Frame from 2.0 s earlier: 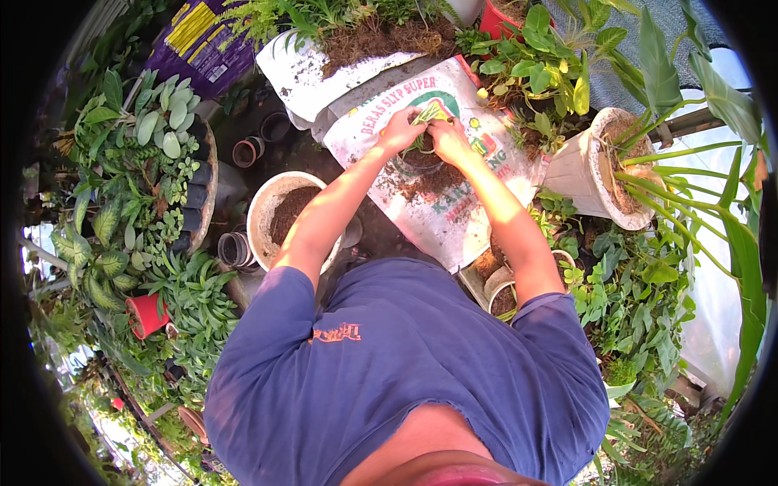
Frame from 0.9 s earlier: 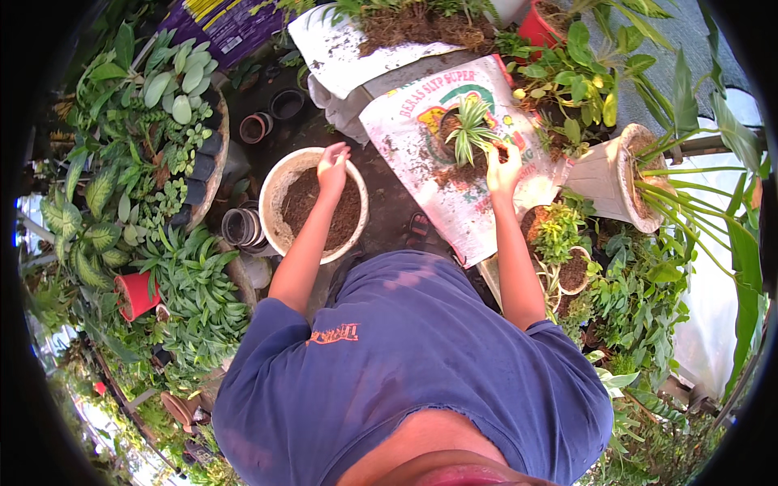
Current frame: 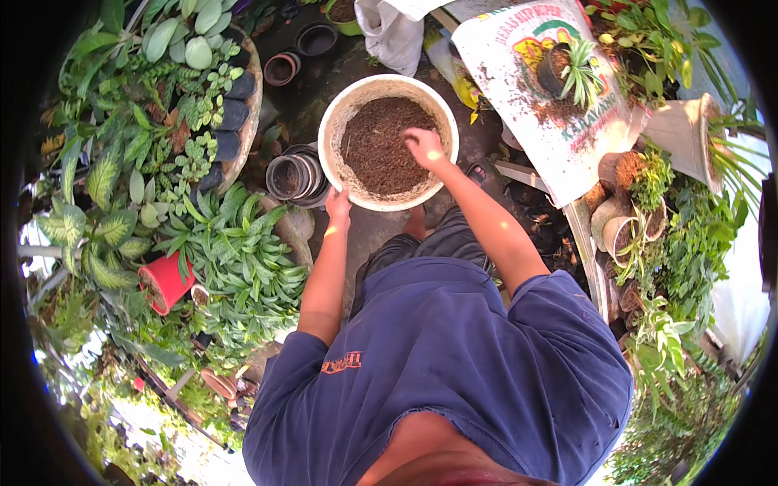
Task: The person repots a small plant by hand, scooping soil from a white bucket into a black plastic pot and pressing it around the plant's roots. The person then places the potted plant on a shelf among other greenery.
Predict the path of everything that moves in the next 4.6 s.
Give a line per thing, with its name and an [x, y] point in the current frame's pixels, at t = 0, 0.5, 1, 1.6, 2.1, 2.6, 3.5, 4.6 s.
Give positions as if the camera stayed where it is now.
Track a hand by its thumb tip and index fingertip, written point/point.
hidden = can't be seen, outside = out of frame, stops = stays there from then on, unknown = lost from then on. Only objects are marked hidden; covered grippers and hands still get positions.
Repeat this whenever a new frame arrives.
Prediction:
striped spider plant in black pot: [568, 70] [568, 70] [559, 69] [589, 105] [629, 237] [618, 324] [606, 340] [614, 390]
left hand: [346, 187]/[340, 180] [430, 126]/[431, 113] [530, 53]/[524, 48] [556, 76]/[553, 75] [618, 195]/[616, 193] [624, 296]/[624, 290] [618, 286]/[617, 287] [622, 360]/[621, 359]
right hand: [411, 142]/[405, 133] [548, 141]/[548, 132] [586, 181]/[581, 168] [598, 197]/[592, 185] [611, 257]/[610, 250] [595, 333]/[597, 328] [585, 345]/[585, 343] [596, 395]/[597, 393]

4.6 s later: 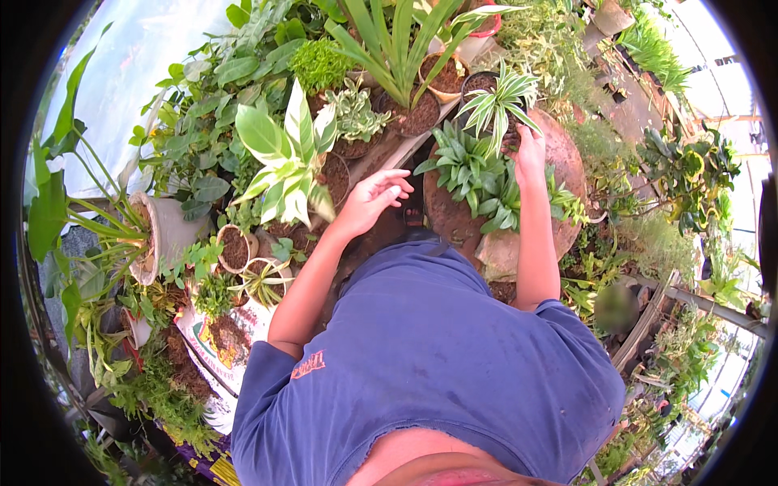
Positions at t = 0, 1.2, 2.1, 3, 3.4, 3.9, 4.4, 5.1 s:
striped spider plant in black pot: [495, 102] outside outside outside outside hidden hidden hidden
left hand: [398, 189]/[407, 173] [470, 53]/[455, 30] [487, 71]/[487, 61] [483, 80]/[485, 70] [458, 131]/[464, 122] [363, 210]/[368, 199] [287, 337]/[281, 329] [320, 427]/[314, 428]
right hand: [519, 125]/[516, 121] outside outside outside/[498, 10] [489, 70]/[482, 72] [381, 191]/[378, 197] [304, 302]/[305, 303] [270, 385]/[275, 387]

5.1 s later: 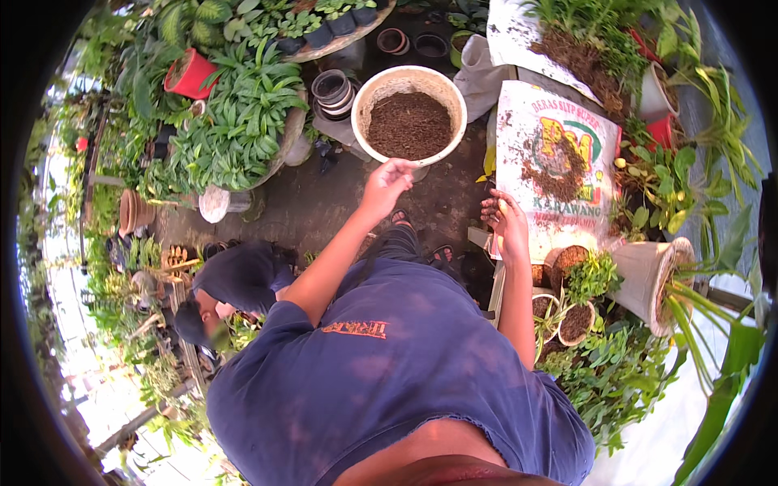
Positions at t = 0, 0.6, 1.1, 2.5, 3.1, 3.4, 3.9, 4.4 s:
black plastic pot: [331, 87] [331, 87] [337, 98] [570, 158] stops
left hand: [410, 178]/[415, 167] [323, 101]/[321, 98] [326, 103]/[324, 106] [468, 130]/[472, 127] [399, 121]/[400, 115] [415, 107]/[419, 103] [336, 17]/outside [373, 143]/[427, 124]
right hand: [501, 202]/[493, 193] [432, 129]/[426, 124] [393, 125]/[388, 124] [572, 177]/[575, 177] [555, 191]/[565, 195] [507, 180]/[519, 180] [454, 159]/[464, 154] [457, 164]/[466, 157]

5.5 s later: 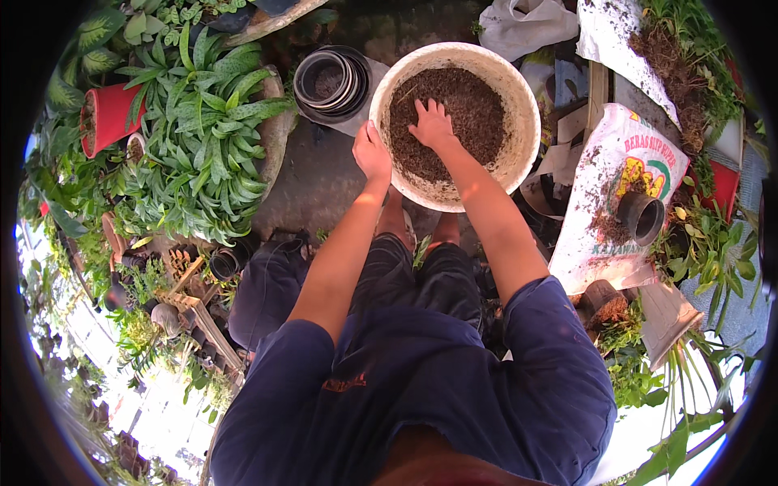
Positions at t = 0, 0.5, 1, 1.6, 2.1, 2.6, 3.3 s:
left hand: [371, 124]/[371, 121] [377, 123]/[374, 121] [377, 120]/[380, 119] [379, 139]/[375, 151] [527, 171]/[512, 180] [581, 195]/[574, 203] [556, 180]/[554, 184]
right hand: [414, 128]/[421, 103] [410, 144]/[421, 126] [433, 134]/[441, 128] [486, 139]/[472, 134] [666, 224]/[662, 214] [637, 191]/[638, 184] [647, 193]/[647, 189]

